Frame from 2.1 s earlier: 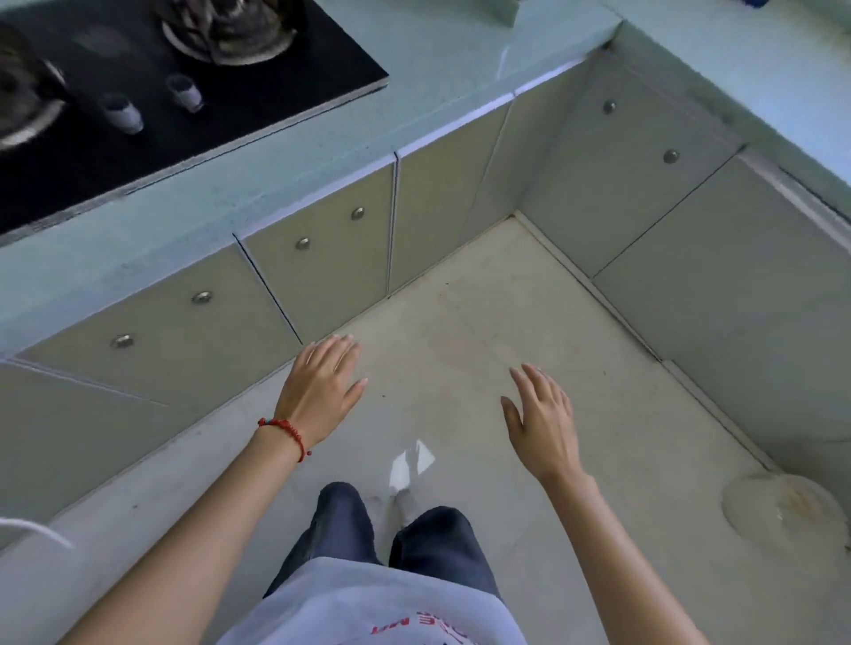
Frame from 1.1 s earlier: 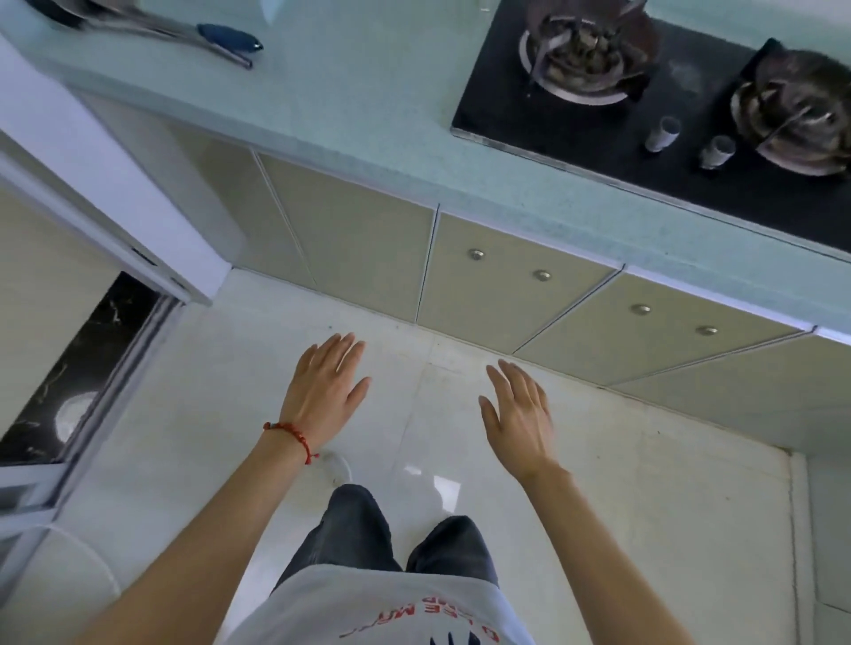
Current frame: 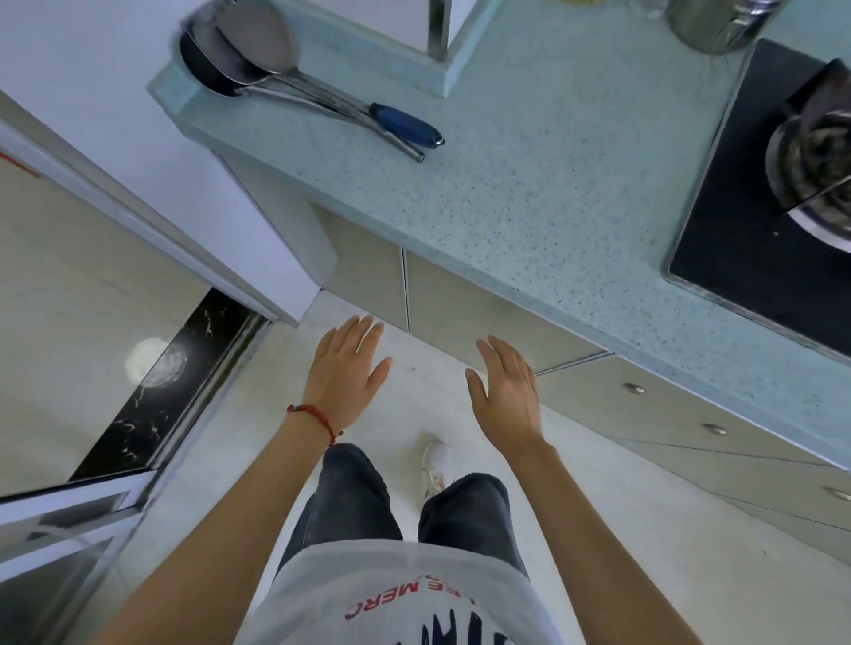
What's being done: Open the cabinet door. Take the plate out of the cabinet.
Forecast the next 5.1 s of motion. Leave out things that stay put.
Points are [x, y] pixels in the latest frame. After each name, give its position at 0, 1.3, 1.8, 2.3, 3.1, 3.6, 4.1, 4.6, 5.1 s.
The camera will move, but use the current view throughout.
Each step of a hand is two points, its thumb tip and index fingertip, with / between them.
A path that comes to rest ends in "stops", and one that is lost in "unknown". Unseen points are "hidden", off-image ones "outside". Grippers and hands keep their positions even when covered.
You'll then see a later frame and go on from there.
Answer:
narrow olive cabinet door: [364, 270] [353, 261] [341, 261] [298, 255] [276, 269] [265, 269] [259, 277] [244, 277] [214, 272]
wide olive cabinet door: [472, 317] [502, 334] [491, 339] [483, 364] [490, 394] [503, 415] [509, 430] [516, 437] [556, 462]
left hand: [388, 356]/[374, 328] [383, 236]/[385, 221] [362, 265]/[361, 256] [316, 306]/[310, 307] [231, 340]/[226, 338] [176, 350]/[172, 343] [143, 346]/[141, 338] [124, 368]/[128, 376] [239, 396]/[253, 358]
right hand: [472, 371]/[480, 348] [409, 259]/[411, 244] [393, 285]/[397, 276] [381, 334]/[382, 348] [387, 427]/[389, 443] [416, 483]/[422, 490] [440, 530]/[453, 527] [414, 548]/[439, 549] [331, 441]/[364, 420]

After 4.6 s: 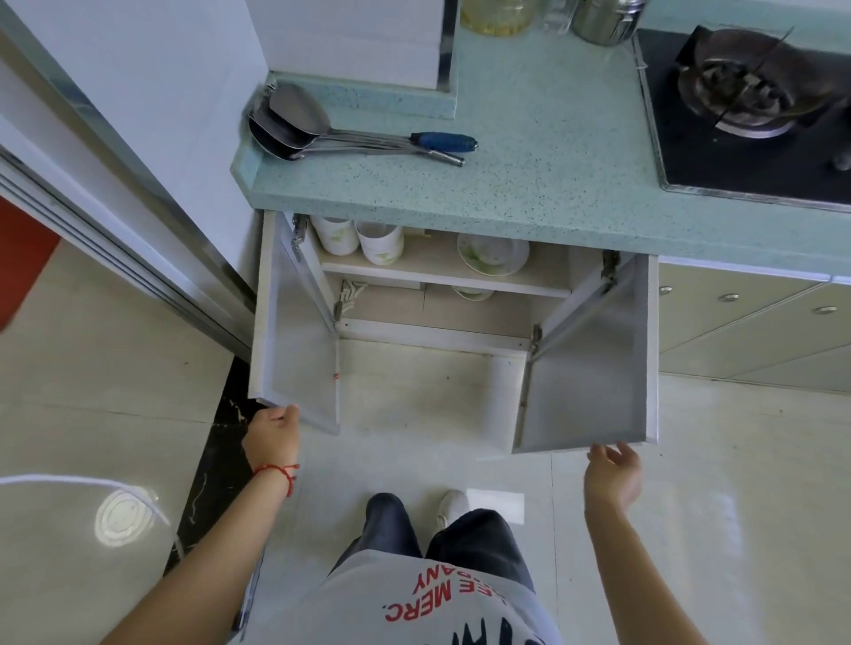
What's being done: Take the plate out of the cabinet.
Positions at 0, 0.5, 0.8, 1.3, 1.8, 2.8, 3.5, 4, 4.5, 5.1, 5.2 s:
narrow olive cabinet door: [295, 332] [345, 323] stops
wide olive cabinet door: [592, 366] [592, 340] stops
left hand: [295, 404]/[291, 415] [408, 385]/[400, 354] [451, 366]/[439, 338] [485, 326]/[473, 304] [489, 294]/[475, 280] [470, 260]/[461, 250] [464, 255]/[458, 250] [462, 270]/[458, 265] [462, 267]/[456, 268] [467, 267]/[464, 263] [469, 268]/[466, 264]
right hand: [598, 445]/[611, 442] [498, 389]/[511, 366] [528, 369]/[537, 347] [551, 330]/[558, 314] [529, 305]/[540, 293] [515, 265]/[525, 256] [519, 261]/[525, 254] [520, 275]/[523, 270] stops

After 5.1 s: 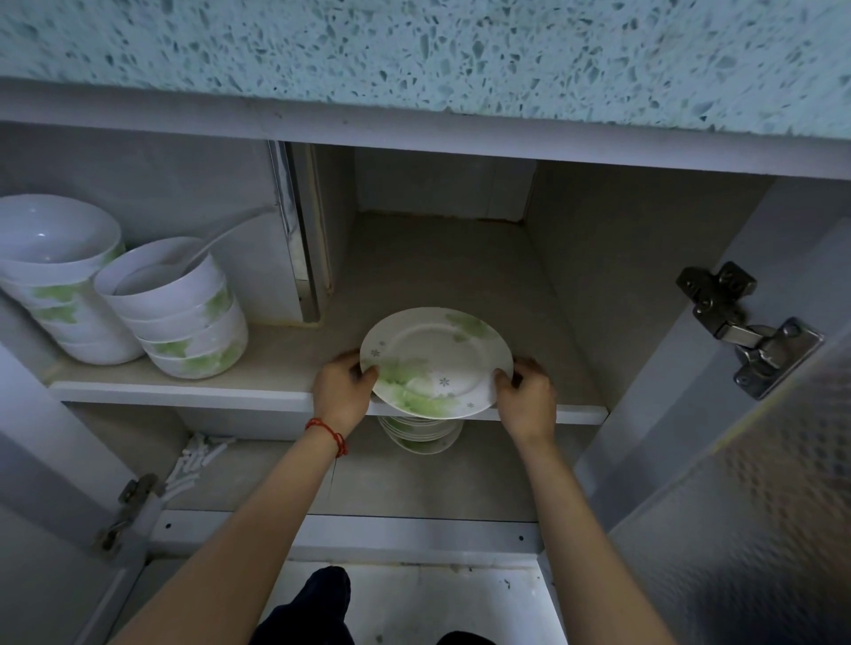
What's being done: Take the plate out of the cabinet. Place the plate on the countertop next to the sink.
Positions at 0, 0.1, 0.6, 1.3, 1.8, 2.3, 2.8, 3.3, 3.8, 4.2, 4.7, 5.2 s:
white plate with green floral pattern: [436, 362] [438, 359] [445, 364] [445, 371] [479, 371] hidden hidden hidden hidden hidden hidden hidden
left hand: [379, 367]/[376, 362] [380, 365]/[378, 362] [380, 376]/[370, 355] [364, 410]/[362, 389] [327, 479]/[328, 439] [178, 512]/[225, 429] unknown
right hand: [498, 373]/[499, 374] [500, 369]/[500, 376] [510, 376]/[514, 366] [514, 415]/[518, 405] [575, 486]/[586, 465] outside unknown

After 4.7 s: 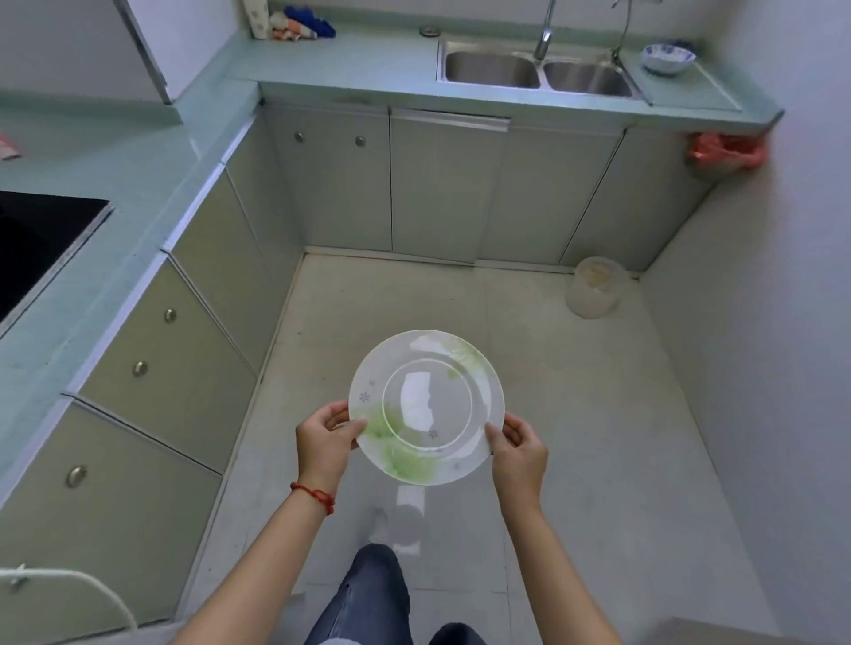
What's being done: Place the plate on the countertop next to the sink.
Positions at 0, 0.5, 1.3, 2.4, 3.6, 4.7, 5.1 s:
white plate with green floral pattern: [427, 407] [424, 274] [449, 161] [415, 74] [399, 57] [395, 52] [394, 50]
left hand: [364, 419]/[359, 403] [374, 278]/[371, 268] [412, 168]/[406, 163] [388, 77]/[384, 74] [376, 60]/[372, 60] [373, 52]/[369, 52] [373, 51]/[369, 51]
right hand: [488, 424]/[494, 414] [475, 289]/[480, 283] [488, 167]/[492, 160] [445, 79]/[447, 73] [423, 60]/[425, 59] [417, 54]/[419, 57] [417, 52]/[418, 55]

